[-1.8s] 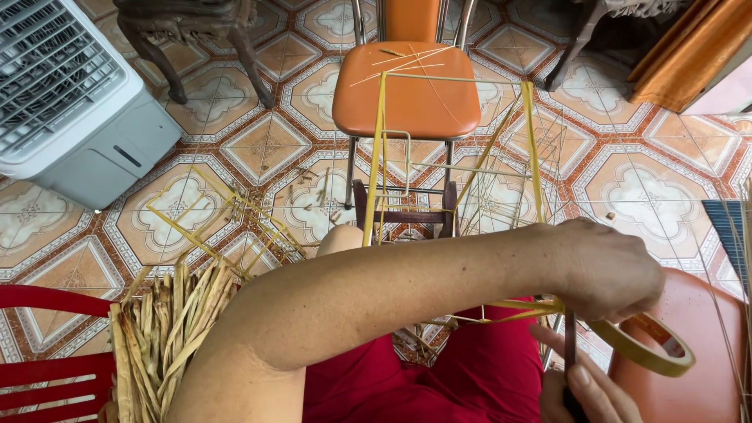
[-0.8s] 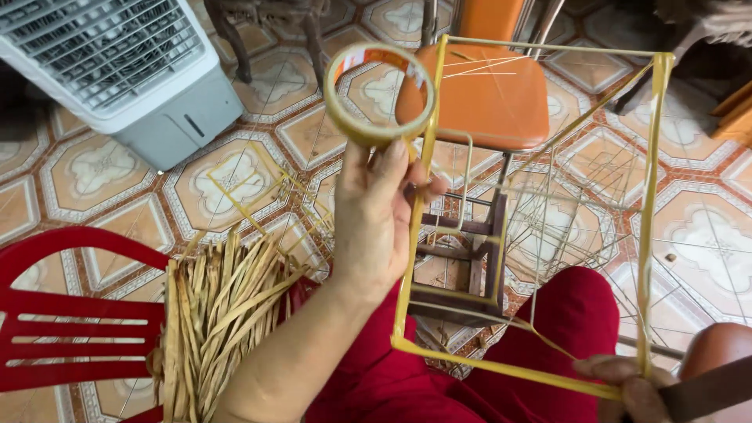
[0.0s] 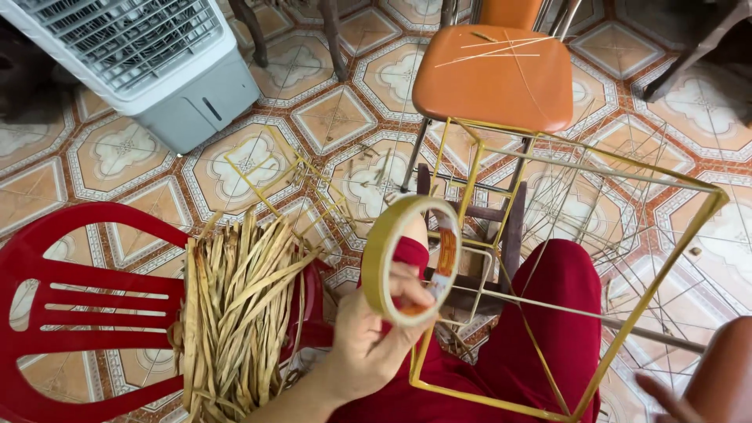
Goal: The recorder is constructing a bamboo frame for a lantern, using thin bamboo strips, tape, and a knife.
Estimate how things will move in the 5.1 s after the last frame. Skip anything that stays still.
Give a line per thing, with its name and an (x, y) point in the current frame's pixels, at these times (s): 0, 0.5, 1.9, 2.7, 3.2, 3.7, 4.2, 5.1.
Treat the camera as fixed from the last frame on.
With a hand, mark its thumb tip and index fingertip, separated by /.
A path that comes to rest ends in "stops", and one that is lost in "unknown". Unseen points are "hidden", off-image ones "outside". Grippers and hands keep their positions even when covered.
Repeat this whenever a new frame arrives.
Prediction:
yellow tape roll: (411, 261) (567, 378) hidden (630, 315) (639, 325) (669, 339) (708, 358) outside
knife with black and red handle: hidden hidden hidden (718, 350) (726, 356) (735, 364) (643, 404) (628, 334)
box-shaped lantern frame: (552, 276) (552, 276) (577, 270) (600, 273) (590, 274) (594, 268) (586, 264) (554, 273)
left hand: (426, 313)/(418, 298) (481, 341)/(488, 325) (488, 296)/(479, 283) (583, 347)/(574, 284) (600, 329)/(588, 317) (709, 351)/(710, 334) (689, 336)/(683, 322) (723, 221)/(741, 184)

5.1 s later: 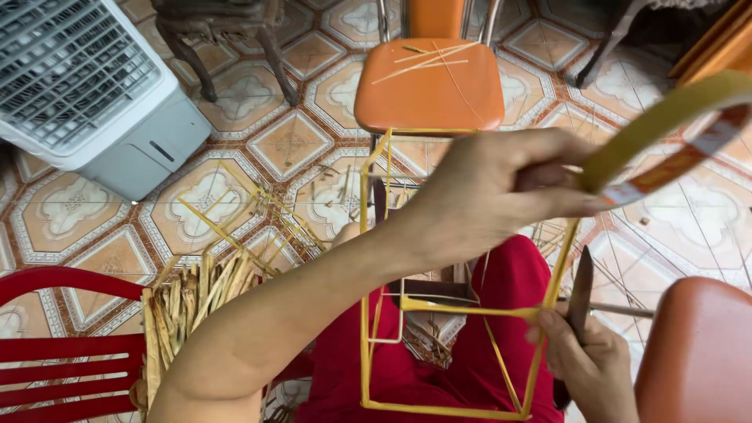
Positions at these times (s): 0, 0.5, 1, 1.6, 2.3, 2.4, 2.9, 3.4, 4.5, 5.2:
yellow tape roll: (670, 139) (559, 255) (579, 222) (544, 221) (483, 322) (479, 323) (503, 334) hidden (574, 308) (582, 321)
knife with black and red handle: (576, 320) (607, 303) (640, 285) (631, 245) (548, 353) (545, 350) (588, 364) hidden (633, 342) (658, 355)
box-shaped lantern frame: (464, 276) (443, 283) (452, 278) (476, 273) (467, 212) (464, 215) (455, 221) (460, 219) (458, 225) (456, 227)
left hand: (595, 210)/(608, 175) (463, 274)/(500, 221) (368, 180)/(365, 170) (425, 190)/(409, 214) (383, 279)/(388, 305) (381, 278)/(386, 304) (399, 289)/(398, 277) (389, 282)/(388, 276) (537, 308)/(527, 294) (567, 310)/(568, 307)

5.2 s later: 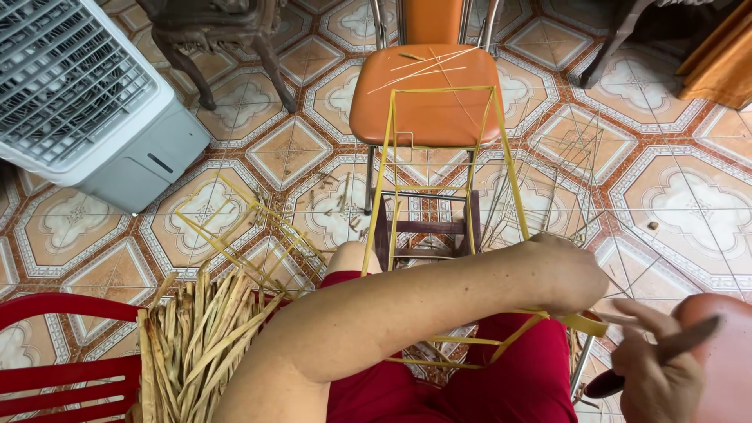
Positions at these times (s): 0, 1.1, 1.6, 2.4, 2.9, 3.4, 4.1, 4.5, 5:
yellow tape roll: (578, 322) (624, 319) (641, 268) (473, 283) (515, 379) (510, 218) (494, 182) (514, 221) (477, 268)
knife with black and red handle: (658, 354) (575, 349) (661, 340) (571, 307) (631, 378) (584, 220) (549, 183) (540, 226) (527, 284)
box-shaped lantern frame: (449, 229) (450, 227) (442, 224) (440, 227) (434, 231) (445, 233) (467, 221) (479, 196) (454, 237)
left hand: (563, 311)/(564, 307) (575, 304)/(594, 310) (580, 304)/(608, 286) (428, 317)/(442, 294) (432, 387)/(463, 360) (396, 205)/(396, 203) (404, 167)/(411, 164) (397, 199)/(405, 196) (387, 255)/(392, 255)
right hand: (628, 329)/(620, 317) (564, 364)/(560, 350) (622, 332)/(613, 315) (546, 313)/(537, 296) (593, 345)/(585, 320) (535, 218)/(540, 219) (511, 173)/(521, 181) (537, 217)/(547, 217) (495, 274)/(508, 262)

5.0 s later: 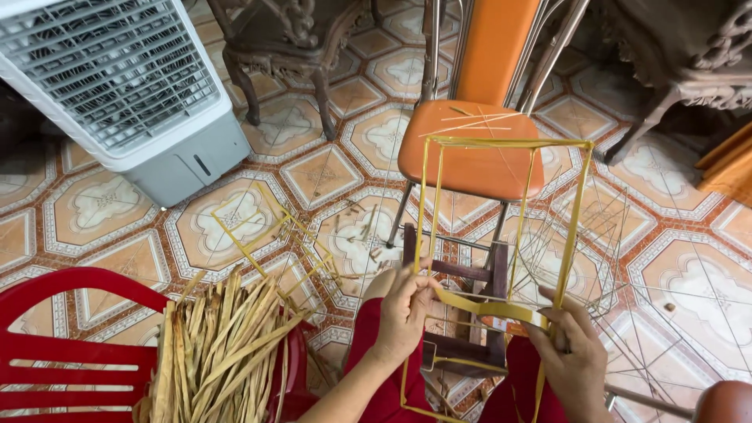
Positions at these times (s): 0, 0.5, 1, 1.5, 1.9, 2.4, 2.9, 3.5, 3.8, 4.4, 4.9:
yellow tape roll: (512, 316) (527, 335) (511, 342) (527, 332) (566, 328) (562, 312) (532, 304) (528, 322) (534, 322) (530, 321) (542, 331)
knife with black and red handle: (562, 341) (594, 370) (581, 364) (601, 350) (592, 350) (554, 359) (544, 371) (547, 359) (548, 357) (548, 357) (589, 363)
left hand: (430, 289)/(435, 289) (433, 302)/(435, 302) (407, 290)/(407, 267) (391, 286)/(397, 283) (474, 337)/(495, 331) (512, 349)/(516, 324) (512, 336)/(512, 330) (503, 339)/(516, 341) (506, 334)/(516, 345) (495, 323)/(502, 341) (490, 324)/(492, 320)
right hand: (530, 325)/(544, 316) (546, 351)/(561, 337) (539, 368)/(534, 356) (568, 341)/(557, 344) (625, 317)/(593, 345) (596, 307)/(577, 333) (580, 317)/(550, 322) (538, 327)/(523, 321) (538, 328)/(521, 315) (537, 336)/(529, 331) (566, 341)/(555, 323)

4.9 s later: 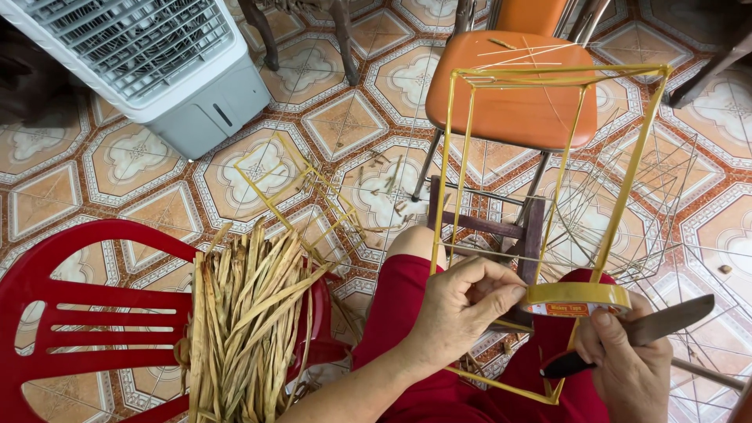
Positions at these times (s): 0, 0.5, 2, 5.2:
yellow tape roll: (577, 300) (569, 310) (527, 286) (605, 277)
knife with black and red handle: (629, 335) (634, 355) (584, 299) (670, 319)
box-shaped lantern frame: (532, 230) (532, 230) (536, 233) (511, 240)
left hand: (517, 292)/(520, 288) (504, 292)/(504, 293) (431, 246)/(436, 245) (498, 354)/(500, 330)
right hand: (603, 310)/(592, 291) (597, 330)/(594, 306) (540, 308)/(549, 293) (624, 296)/(626, 297)

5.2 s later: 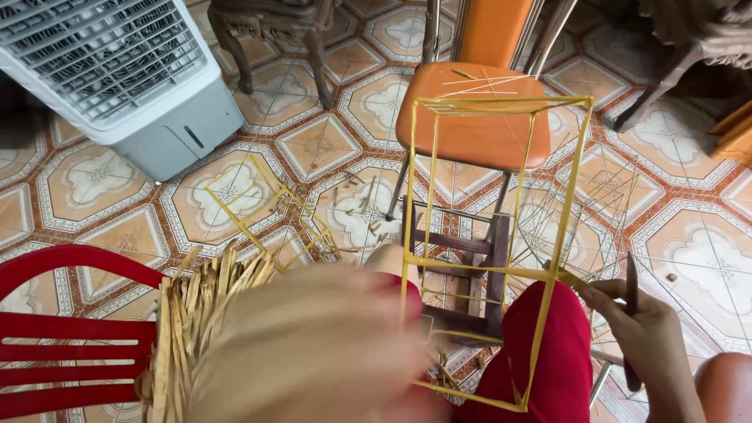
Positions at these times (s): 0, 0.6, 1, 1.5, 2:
yellow tape roll: (572, 281) (578, 278) (535, 264) (538, 264) (472, 245)
knife with black and red handle: (631, 317) (630, 303) (598, 273) (581, 278) (522, 271)
box-shaped lantern frame: (488, 249) (482, 244) (441, 237) (517, 233) (510, 250)
left hand: (481, 358)/(483, 335) (531, 275)/(528, 267) (486, 276)/(484, 273) (465, 243)/(448, 265) (434, 220)/(441, 230)
right hand: (589, 297)/(591, 298) (589, 287)/(592, 284) (567, 273)/(559, 275) (600, 277)/(554, 286) (502, 265)/(494, 274)

